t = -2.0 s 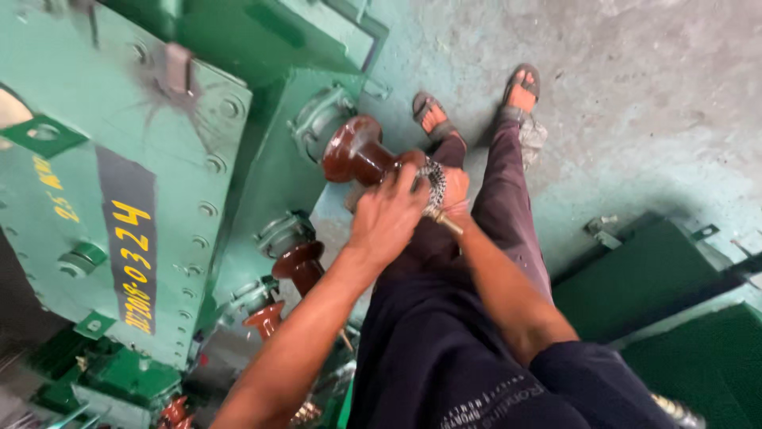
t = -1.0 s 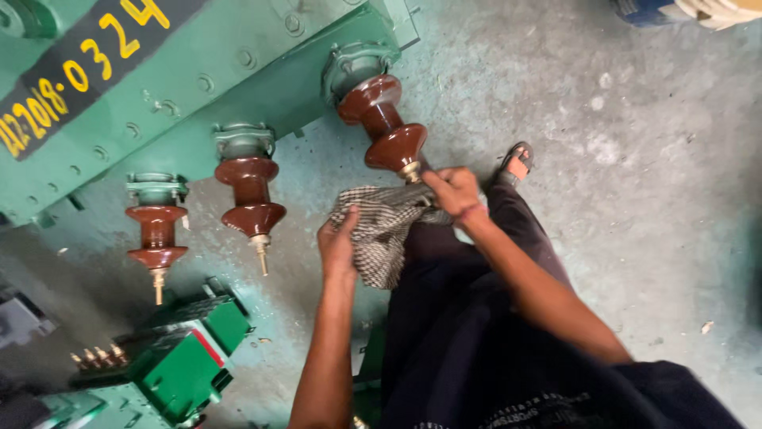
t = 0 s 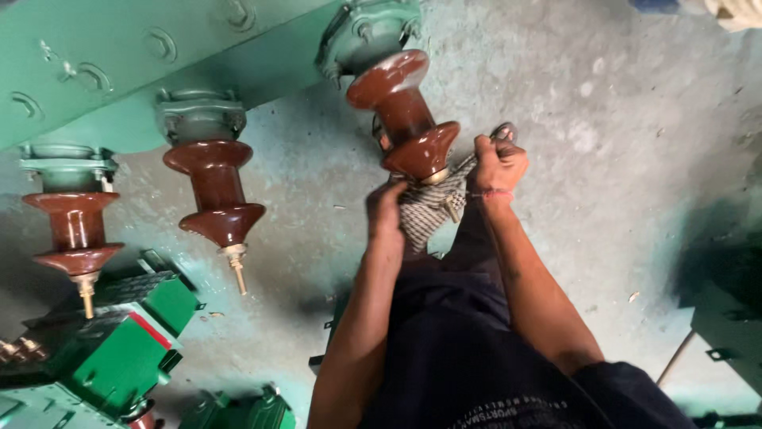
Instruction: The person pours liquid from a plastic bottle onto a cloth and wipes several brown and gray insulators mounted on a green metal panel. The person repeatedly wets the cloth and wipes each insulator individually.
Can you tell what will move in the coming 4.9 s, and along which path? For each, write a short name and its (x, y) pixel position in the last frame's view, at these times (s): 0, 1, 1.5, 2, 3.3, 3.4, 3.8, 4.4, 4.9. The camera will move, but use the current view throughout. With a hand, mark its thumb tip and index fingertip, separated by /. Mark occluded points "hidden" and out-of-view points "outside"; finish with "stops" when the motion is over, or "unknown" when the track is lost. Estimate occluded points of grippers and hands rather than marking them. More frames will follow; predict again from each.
black and white checkered cloth: (431, 205) (437, 186) (512, 212) (724, 182) outside outside outside outside outside
left hand: (400, 173)/(404, 166) (407, 192)/(402, 185) (484, 238)/(484, 218) outside/(739, 168) (364, 72)/(361, 91) (362, 75)/(367, 88) (350, 58)/(355, 69) (389, 35)/(384, 76) (400, 29)/(366, 87)
right hand: (476, 126)/(478, 153) (495, 120)/(499, 147) (595, 173)/(599, 202) outside outside/(521, 4) outside outside outside outside

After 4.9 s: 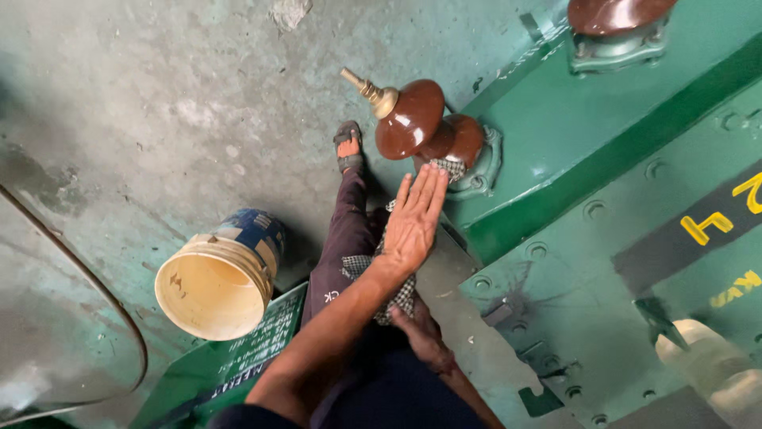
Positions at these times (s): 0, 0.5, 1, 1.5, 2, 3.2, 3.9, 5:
black and white checkered cloth: (398, 292) (397, 251) (376, 279) (485, 271) (496, 267) (500, 276) (462, 272) (434, 250)
left hand: (435, 206)/(449, 162) (450, 192)/(474, 167) (409, 198)/(418, 170) (472, 176)/(425, 156) (486, 205)/(442, 167) (505, 206)/(455, 166) (451, 215)/(451, 170) (459, 153)/(478, 116)
right hand: (400, 301)/(401, 275) (371, 278)/(385, 251) (369, 305)/(389, 294) (487, 278)/(485, 252) (471, 265)/(478, 240) (489, 270)/(502, 246) (466, 264)/(478, 254) (441, 262)/(463, 259)

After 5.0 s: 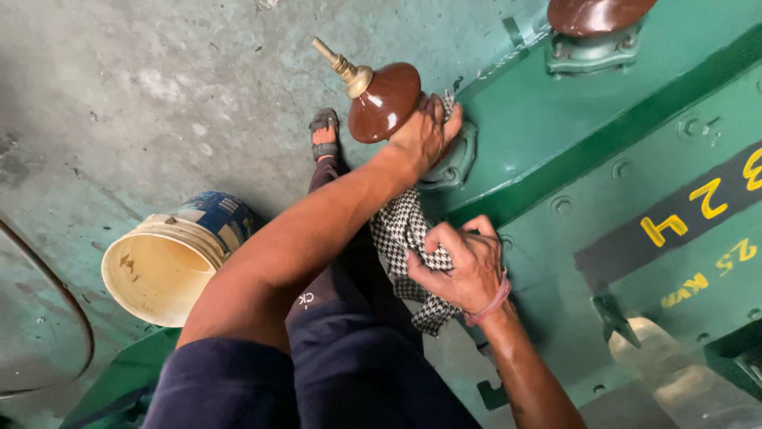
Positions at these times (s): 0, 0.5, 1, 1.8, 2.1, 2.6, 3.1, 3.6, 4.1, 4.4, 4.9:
black and white checkered cloth: (405, 241) (446, 247) (433, 243) (440, 259) (423, 243) (429, 243) (434, 238) (418, 242) (424, 242) (426, 248) (429, 237)
left hand: (436, 144)/(457, 109) (456, 153)/(402, 138) (408, 143)/(418, 134) (408, 178)/(412, 174) (401, 170)/(394, 157) (417, 189)/(431, 163) (438, 168)/(455, 134) (430, 171)/(452, 136) (445, 165)/(462, 127) (422, 188)/(445, 161) (382, 182)/(378, 168)
right hand: (411, 252)/(433, 249) (425, 255)/(449, 255) (430, 277)/(454, 274) (428, 276)/(454, 279) (423, 260)/(452, 266) (425, 262)/(454, 268) (431, 269)/(460, 271) (428, 270)/(456, 272) (430, 269)/(461, 270) (431, 262)/(461, 266) (434, 253)/(465, 256)

